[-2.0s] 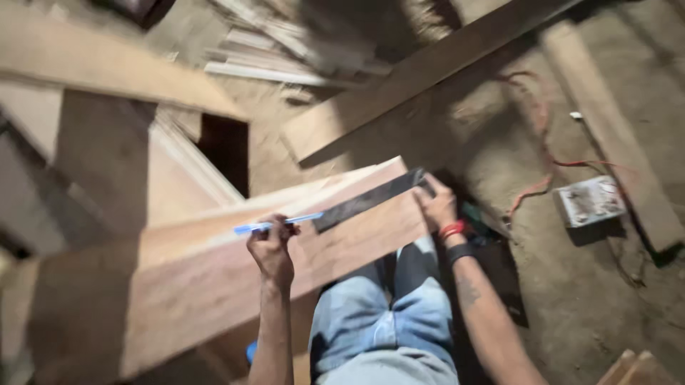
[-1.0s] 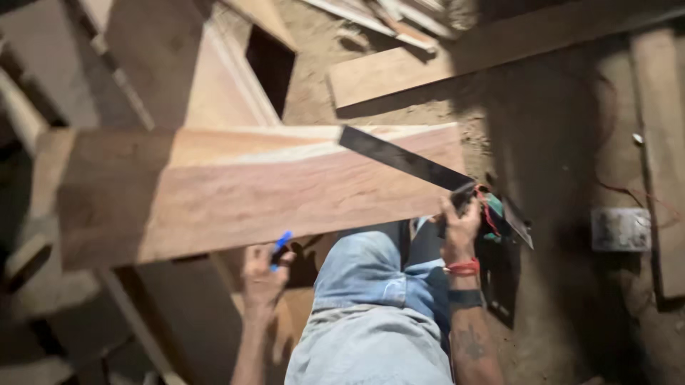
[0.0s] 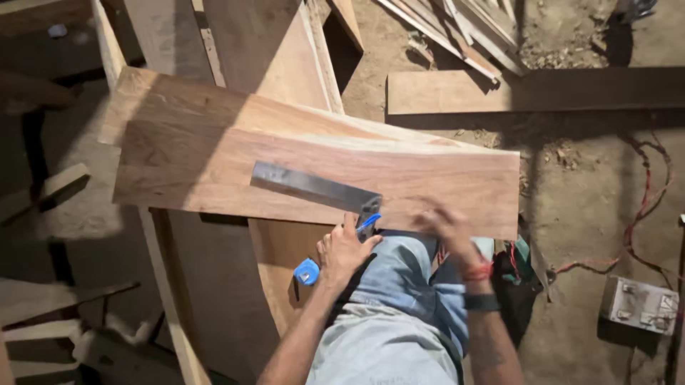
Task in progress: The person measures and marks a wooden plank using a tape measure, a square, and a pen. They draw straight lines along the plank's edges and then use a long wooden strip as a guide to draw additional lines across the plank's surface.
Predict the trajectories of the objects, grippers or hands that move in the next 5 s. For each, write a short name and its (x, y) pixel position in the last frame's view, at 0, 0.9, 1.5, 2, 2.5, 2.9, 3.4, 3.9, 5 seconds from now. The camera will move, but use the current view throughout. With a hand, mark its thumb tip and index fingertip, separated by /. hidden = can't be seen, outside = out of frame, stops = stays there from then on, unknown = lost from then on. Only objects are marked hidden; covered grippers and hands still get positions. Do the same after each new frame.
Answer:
reddish wooden plank with pale edge: (316, 182) (303, 192) (297, 190) (290, 174) (281, 165) (281, 152) (255, 139) (262, 164) (296, 170)
metal try square: (326, 192) (264, 261) (277, 263) stops
blue pen: (366, 225) (313, 281) (221, 240) (206, 212) (183, 189) (163, 170) (273, 250) (295, 215) (294, 210)
left hand: (378, 237)/(350, 217) (318, 289)/(293, 282) (236, 228)/(233, 240) (232, 214)/(231, 223) (211, 192)/(213, 201) (200, 178)/(188, 179) (288, 257)/(259, 249) (312, 220)/(300, 227) (322, 206)/(302, 194)
right hand: (430, 213)/(428, 197) (502, 156)/(497, 173) (502, 157)/(498, 180) (493, 164)/(487, 177) (471, 174)/(470, 172) (434, 183)/(469, 177) (435, 188)/(454, 176) (459, 164)/(470, 149) (454, 186)/(464, 192)

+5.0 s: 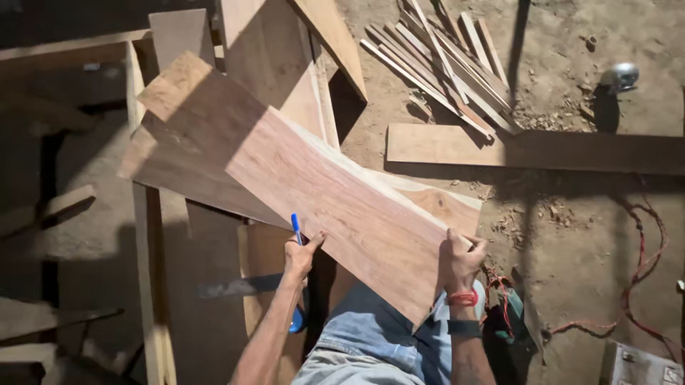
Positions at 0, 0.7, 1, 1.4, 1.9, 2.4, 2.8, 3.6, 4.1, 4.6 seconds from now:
reddish wooden plank with pale edge: (305, 192) (316, 148) (294, 110) (269, 70) (270, 72) (270, 72) (270, 72) (274, 61) (268, 52) (265, 75)
yellowish wooden plank with knot: (219, 187) (219, 187) (219, 187) (291, 187) (287, 177) (277, 183) (286, 205) (294, 214) stops
blue pen: (296, 231) (281, 187) (292, 234) (236, 155) (187, 165) (191, 197) (211, 200) (284, 130) (306, 147) (337, 162)
left hand: (323, 231)/(307, 218) (304, 191)/(301, 196) (306, 229)/(305, 245) (252, 151)/(254, 164) (218, 163)/(199, 164) (223, 194)/(213, 198) (231, 209)/(225, 214) (294, 142)/(271, 134) (299, 161)/(289, 146) (334, 182)/(315, 167)
right hand: (450, 231)/(459, 238) (438, 234)/(448, 241) (389, 204)/(400, 205) (448, 240)/(465, 231) (459, 238)/(454, 247) (467, 212)/(465, 230) (474, 205)/(477, 215) (385, 157)/(393, 139) (344, 124)/(349, 130) (355, 123)/(360, 120)

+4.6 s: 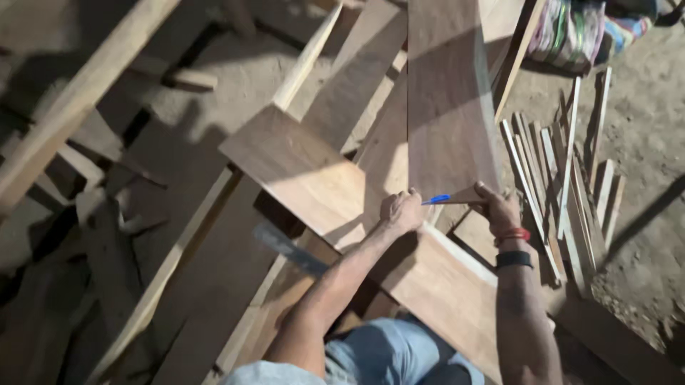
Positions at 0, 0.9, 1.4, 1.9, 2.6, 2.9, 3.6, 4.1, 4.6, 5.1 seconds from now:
reddish wooden plank with pale edge: (449, 91) (475, 123) (487, 127) (503, 147) (487, 148) (484, 133) (471, 105) (476, 116) (469, 106) (472, 101)
yellowish wooden plank with knot: (391, 257) (391, 257) (400, 220) (369, 267) (352, 256) (371, 261) (384, 223) (369, 247) (400, 222) (431, 173)
blue pen: (433, 200) (419, 232) (469, 255) (385, 375) (383, 371) (403, 354) (402, 211) (363, 257) (381, 233) (405, 179)
left hand: (417, 214)/(410, 188) (407, 256)/(419, 221) (444, 255)/(453, 243) (376, 353)/(382, 346) (379, 342)/(391, 335) (398, 328)/(408, 323) (388, 214)/(403, 206) (348, 242)/(362, 239) (373, 217)/(378, 218) (398, 173)/(407, 170)
right hand: (480, 185)/(484, 184) (539, 223)/(556, 207) (537, 232)/(558, 206) (544, 221)/(561, 193) (516, 225)/(537, 211) (515, 228)/(530, 210) (526, 242)/(538, 221) (567, 293)/(583, 269) (587, 281)/(604, 258) (594, 280)/(609, 262)

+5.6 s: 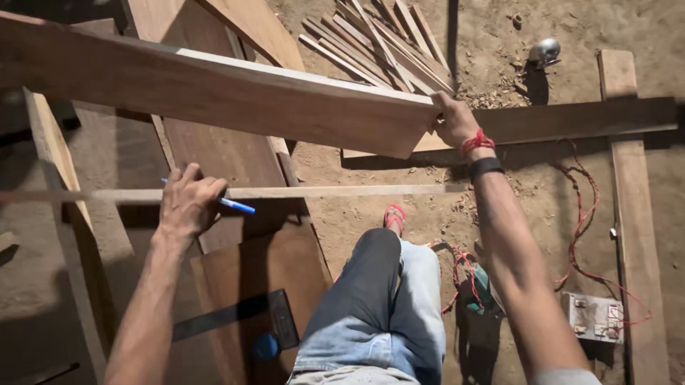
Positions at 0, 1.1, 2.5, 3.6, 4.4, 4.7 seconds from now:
reddish wooden plank with pale edge: (225, 91) (222, 98) (206, 98) (193, 114) (173, 146) (172, 140)
yellowish wooden plank with knot: (230, 194) (219, 222) (215, 166) (219, 171) (178, 175) (174, 169)
blue pen: (227, 202) (223, 235) (238, 154) (244, 151) (221, 167) (219, 169)
left hand: (220, 206)/(219, 195) (212, 226)/(218, 223) (217, 157)/(226, 146) (225, 138)/(228, 137) (205, 163)/(205, 163) (199, 158)/(200, 158)
right hand: (431, 122)/(429, 102) (432, 116)/(429, 96) (409, 131)/(405, 111) (355, 141)/(379, 127) (381, 161)/(402, 161) (380, 184)/(397, 165)

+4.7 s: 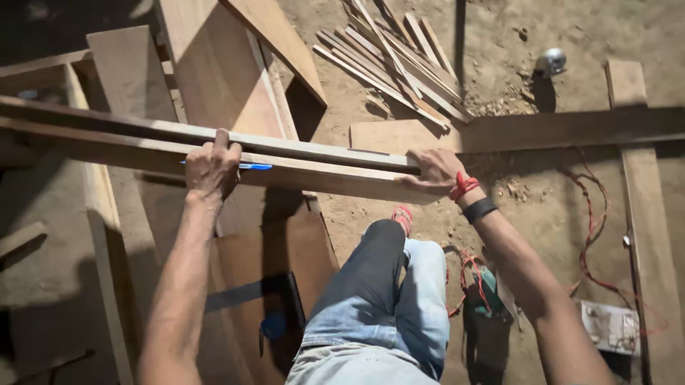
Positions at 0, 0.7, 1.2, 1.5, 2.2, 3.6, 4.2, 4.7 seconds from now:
reddish wooden plank with pale edge: (209, 137) (255, 157) (240, 181) (232, 174) (240, 171) (248, 128) (239, 127) (236, 135)
yellowish wooden plank with knot: (209, 164) (251, 172) (238, 195) (230, 195) (237, 189) (261, 178) (252, 177) (248, 181)
blue pen: (248, 166) (238, 168) (236, 198) (236, 188) (240, 188) (290, 189) (296, 211) (252, 174)
left hand: (231, 155)/(232, 155) (224, 158)/(226, 155) (220, 194)/(225, 182) (222, 191)/(221, 175) (224, 182)/(227, 179) (279, 187)/(285, 182) (313, 193)/(315, 187) (263, 165)/(256, 144)
right hand: (397, 182)/(414, 165) (472, 170)/(449, 170) (466, 150)/(444, 154) (466, 150)/(447, 147) (467, 142)/(446, 147) (427, 110)/(427, 112) (444, 118)/(440, 121) (456, 131)/(454, 127)

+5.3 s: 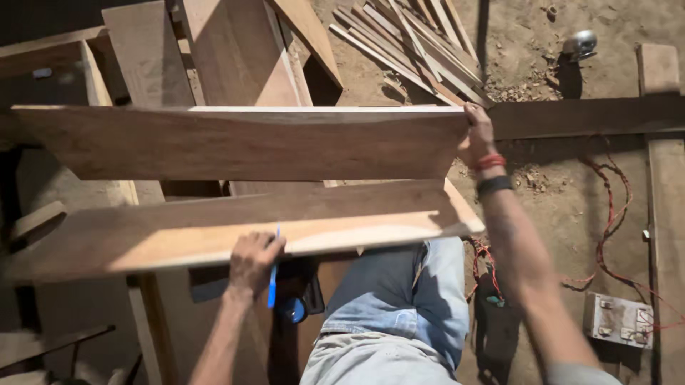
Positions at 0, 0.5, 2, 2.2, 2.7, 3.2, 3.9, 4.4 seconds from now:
reddish wooden plank with pale edge: (252, 142) (242, 153) (246, 180) (248, 159) (241, 164) (279, 176) (261, 182) (257, 195)
yellowish wooden plank with knot: (252, 227) (260, 237) (267, 242) (267, 243) (266, 236) (274, 248) (260, 243) (253, 249)
blue pen: (273, 273) (290, 295) (221, 178) (232, 140) (242, 153) (282, 179) (259, 200) (268, 231)
left hand: (277, 250)/(283, 240) (292, 270)/(297, 258) (230, 189)/(241, 166) (236, 158)/(241, 145) (242, 161)/(249, 153) (270, 176)/(275, 172) (262, 196)/(273, 183) (271, 216)/(276, 204)
right hand: (470, 106)/(462, 102) (491, 104)/(478, 109) (477, 178)/(477, 178) (448, 214)/(453, 211) (455, 210)/(469, 202) (447, 180)/(472, 168) (463, 213)/(462, 207) (463, 211)/(455, 206)

